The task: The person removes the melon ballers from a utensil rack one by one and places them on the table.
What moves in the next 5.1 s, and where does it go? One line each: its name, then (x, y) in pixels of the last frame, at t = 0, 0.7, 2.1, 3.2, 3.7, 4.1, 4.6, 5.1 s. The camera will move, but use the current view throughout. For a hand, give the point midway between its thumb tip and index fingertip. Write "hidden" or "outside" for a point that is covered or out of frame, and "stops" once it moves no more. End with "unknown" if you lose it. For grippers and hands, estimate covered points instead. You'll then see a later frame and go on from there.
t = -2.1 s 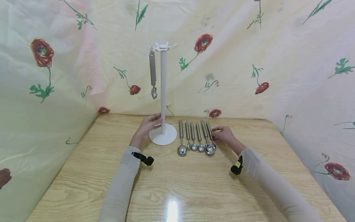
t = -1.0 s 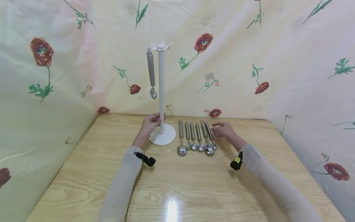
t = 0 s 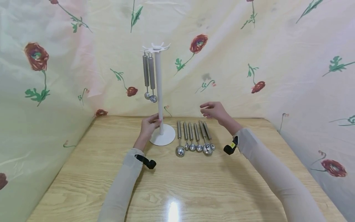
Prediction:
steel melon baller: (152, 78) (152, 78) (151, 79) (152, 81) (151, 80) (156, 84) (173, 96) (191, 109)
right hand: (207, 108) (189, 90) (159, 79) (158, 79) (157, 79) (161, 83) (179, 96) (197, 107)

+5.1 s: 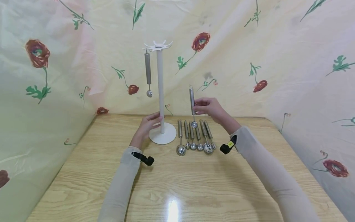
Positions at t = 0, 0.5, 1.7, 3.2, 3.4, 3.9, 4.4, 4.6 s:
steel melon baller: (192, 107) (206, 116) (216, 131) (215, 133) stops
right hand: (199, 106) (212, 114) (222, 129) stops

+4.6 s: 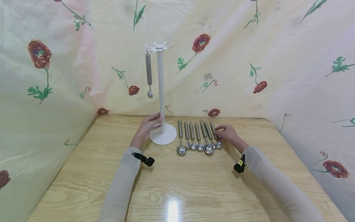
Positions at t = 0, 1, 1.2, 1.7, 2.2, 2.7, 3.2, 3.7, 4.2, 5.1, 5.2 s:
right hand: (221, 132) (221, 131) (221, 131) (221, 131) (221, 130) (216, 119) (200, 99) (179, 85) (165, 79) (157, 77) (157, 78)

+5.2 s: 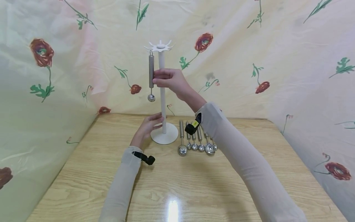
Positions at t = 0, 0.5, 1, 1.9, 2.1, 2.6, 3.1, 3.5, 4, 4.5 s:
steel melon baller: (151, 78) (151, 79) (153, 78) (211, 184) stops
right hand: (159, 77) (157, 79) (159, 79) (148, 85) (145, 87) (150, 95) (158, 98) (170, 107) (191, 131) (201, 159)

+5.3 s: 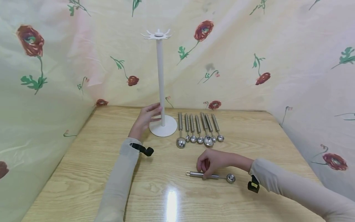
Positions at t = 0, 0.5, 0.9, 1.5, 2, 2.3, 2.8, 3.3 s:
steel melon baller: (211, 176) (209, 171) (213, 140) (226, 124) (225, 126) stops
right hand: (207, 175) (207, 170) (213, 135) (229, 115) (229, 119) (228, 120) stops

